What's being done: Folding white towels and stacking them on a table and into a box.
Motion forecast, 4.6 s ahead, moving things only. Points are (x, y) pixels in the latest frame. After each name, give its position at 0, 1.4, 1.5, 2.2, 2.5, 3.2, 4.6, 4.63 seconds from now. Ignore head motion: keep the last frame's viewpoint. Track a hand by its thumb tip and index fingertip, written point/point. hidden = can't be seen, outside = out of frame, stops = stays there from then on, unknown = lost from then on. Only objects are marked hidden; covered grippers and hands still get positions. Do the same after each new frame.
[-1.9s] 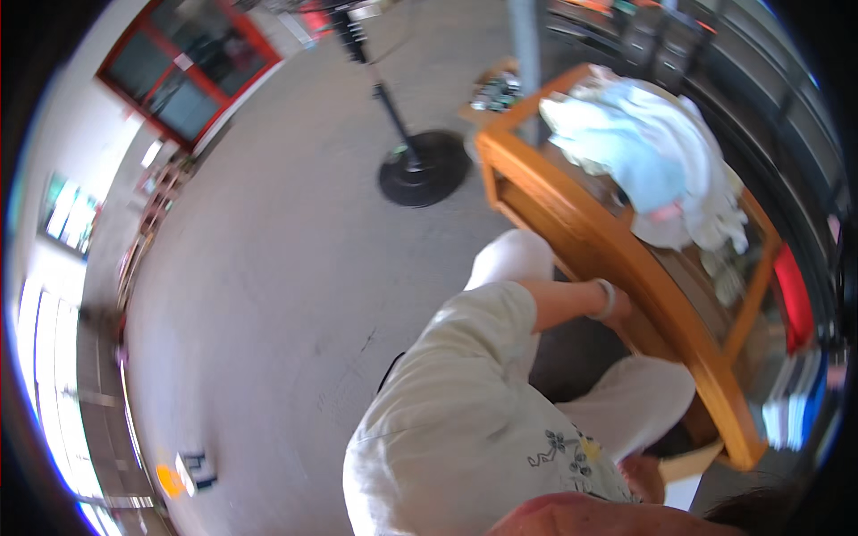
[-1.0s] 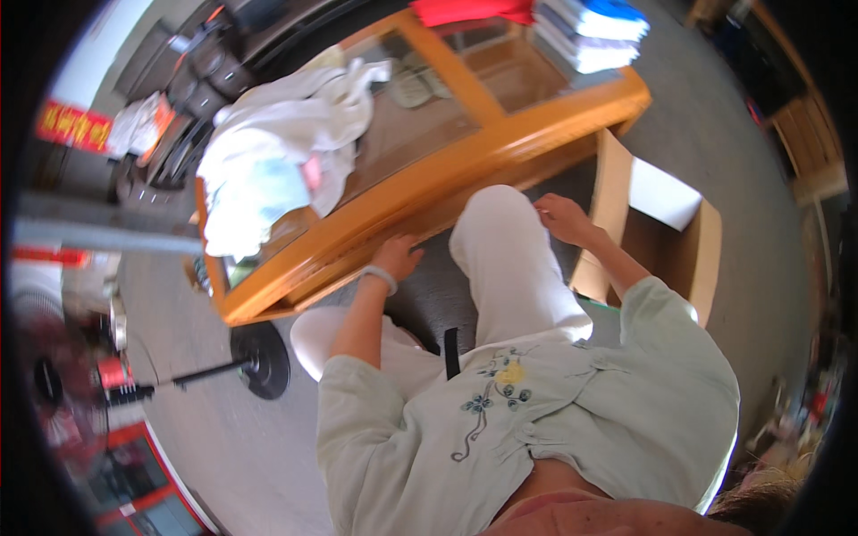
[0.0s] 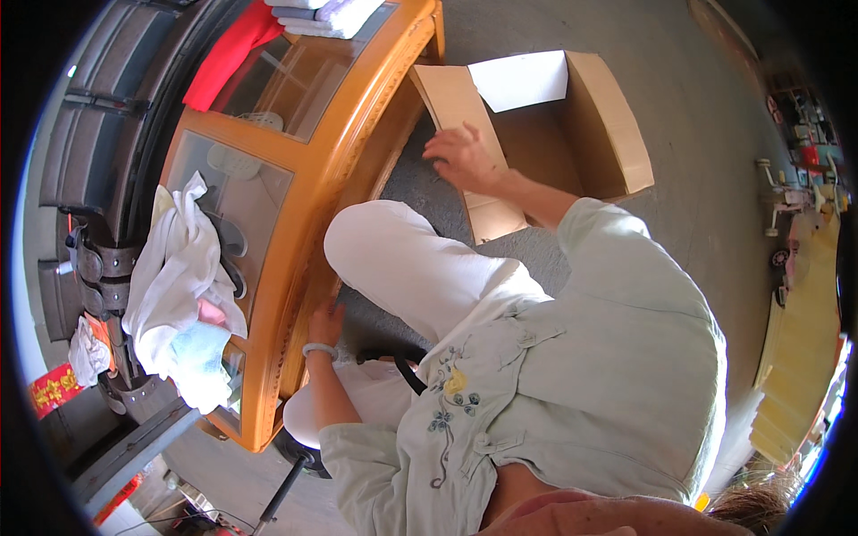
open cardboard box: (534, 137) (526, 144) (522, 145) (521, 140) (527, 137) (524, 127) (529, 86) (529, 86)
left hand: (341, 309)/(334, 299) (337, 319)/(330, 312) (337, 319)/(329, 312) (348, 332)/(339, 326) (357, 338)/(352, 338) (386, 330)/(378, 323) (328, 284)/(327, 286) (332, 286)/(331, 289)
right hand: (439, 165)/(431, 158) (605, 142)/(608, 134) (604, 139)/(608, 133) (590, 102)/(596, 94) (590, 86)/(590, 81) (576, 65)/(577, 64) (353, 95)/(340, 83) (353, 95)/(339, 83)

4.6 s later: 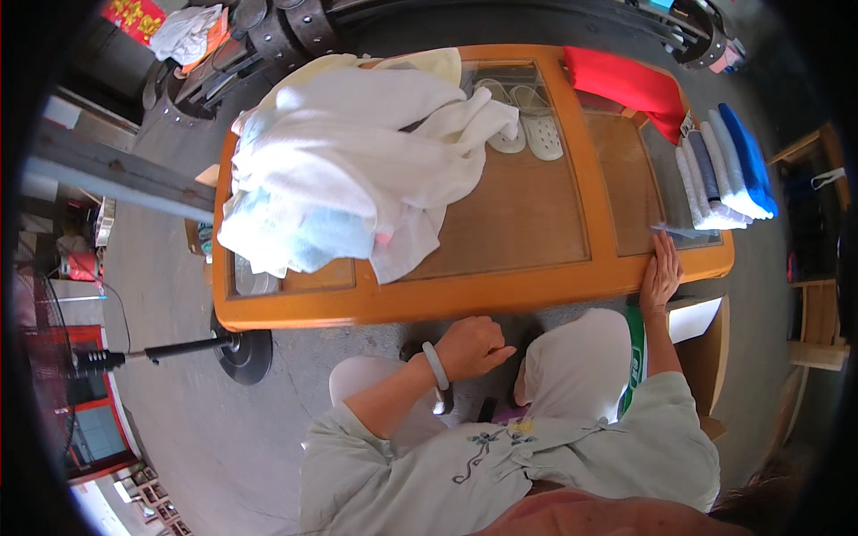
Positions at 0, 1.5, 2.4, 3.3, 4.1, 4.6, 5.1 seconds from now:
white square towel: (365, 142) (365, 142) (365, 142) (368, 125) (555, 209) (551, 196) (523, 240)
left hand: (507, 351)/(500, 348) (411, 488)/(406, 480) (493, 379)/(498, 350) (418, 184)/(415, 164) (366, 209)/(319, 200) (453, 215)/(441, 203) (494, 227)/(518, 221)
right hand: (655, 256)/(657, 236) (590, 476)/(585, 470) (449, 390)/(437, 362) (411, 141)/(410, 140) (643, 146)/(629, 138) (628, 194)/(597, 157) (589, 177)/(565, 159)

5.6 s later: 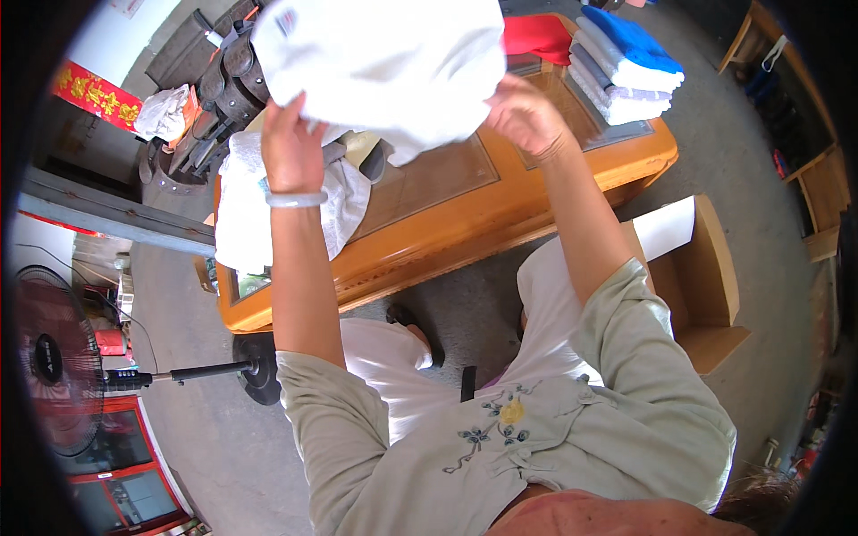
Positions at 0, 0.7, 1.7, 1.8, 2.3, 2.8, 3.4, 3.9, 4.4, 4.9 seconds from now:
white square towel: (386, 64) (403, 171) (404, 199) (400, 205) (407, 206) (403, 208) stops
left hand: (298, 97)/(298, 86) (404, 215)/(397, 203) (361, 192)/(366, 183) (368, 192)/(373, 183) (363, 186)/(364, 179) (361, 186)/(362, 181) (374, 184)/(375, 174) (387, 185)/(390, 169) (390, 189)/(393, 174) (393, 196)/(396, 183)
right hand: (505, 88)/(476, 62) (411, 273)/(391, 261) (425, 250)/(426, 248) (427, 222)/(433, 224) (432, 155)/(440, 151) (433, 166)/(428, 159) (407, 181)/(402, 176) (397, 179)/(383, 162) (401, 180)/(392, 167) (405, 175)/(402, 163)

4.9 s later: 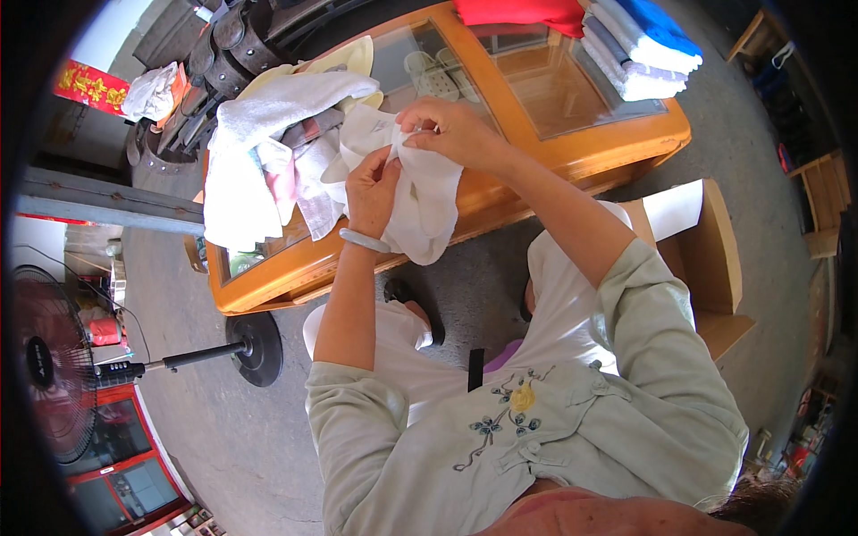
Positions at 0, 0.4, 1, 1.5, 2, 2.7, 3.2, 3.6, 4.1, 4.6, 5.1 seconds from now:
white square towel: (413, 181) (413, 147) (475, 161) (573, 183) (495, 112) (497, 98) (504, 112) (502, 113) (491, 113) (491, 112) (496, 106)
left hand: (396, 163)/(399, 149) (333, 185)/(334, 168) (280, 190)/(290, 158) (305, 190)/(308, 175) (279, 87)/(287, 89) (400, 164)/(400, 158) (408, 162)/(407, 168) (404, 128)/(407, 135) (406, 129)/(406, 137) (406, 134)/(397, 136) (467, 159)/(443, 127)
right hand: (410, 140)/(407, 126) (444, 64)/(446, 56) (560, 4)/outside (676, 36)/(690, 33) outside (593, 131)/(588, 120) (606, 120)/(599, 118) (567, 68)/(568, 67) (557, 68)/(559, 66) (550, 66)/(556, 56) unknown

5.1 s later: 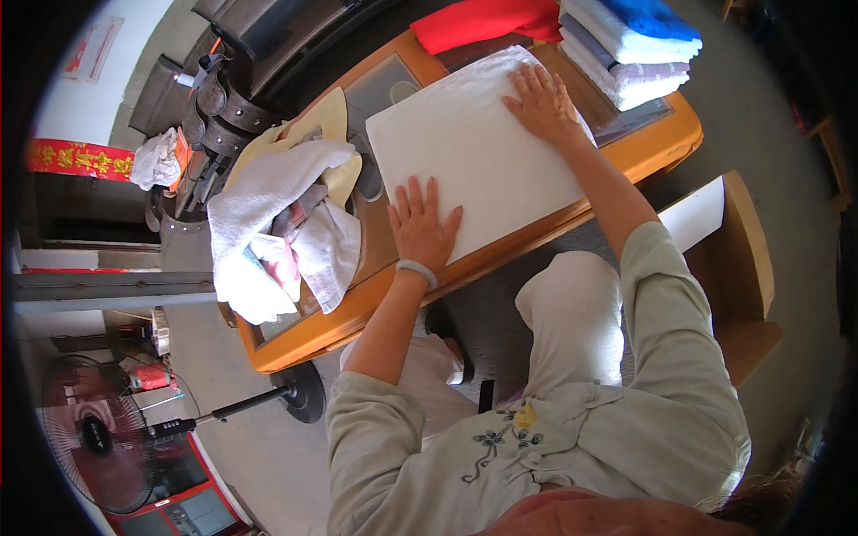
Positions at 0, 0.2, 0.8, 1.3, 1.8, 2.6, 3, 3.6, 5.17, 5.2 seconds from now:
open cardboard box: (713, 268) (713, 268) (713, 268) (713, 268) (713, 268) (713, 268) (713, 268) (713, 268) (706, 288) (705, 288)
left hand: (459, 213)/(429, 183) (430, 199)/(392, 182) (414, 126)/(381, 117) unknown

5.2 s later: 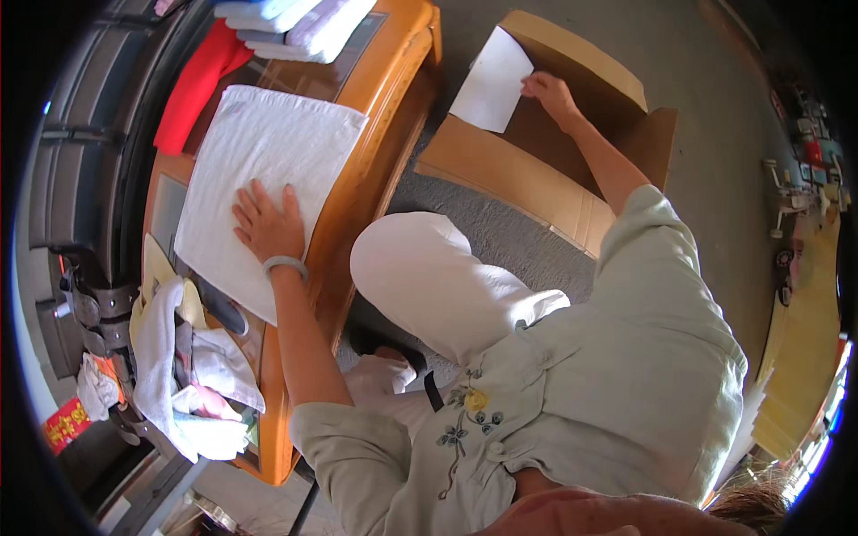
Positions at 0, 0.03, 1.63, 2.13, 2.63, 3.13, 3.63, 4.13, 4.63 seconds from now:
right hand: (527, 82)/(521, 83) (529, 90)/(523, 91) (515, 127)/(513, 133) (507, 133)/(509, 138) (504, 136)/(506, 142) (532, 110)/(522, 119) (522, 117)/(517, 129) (506, 127)/(507, 140) (534, 105)/(525, 115)

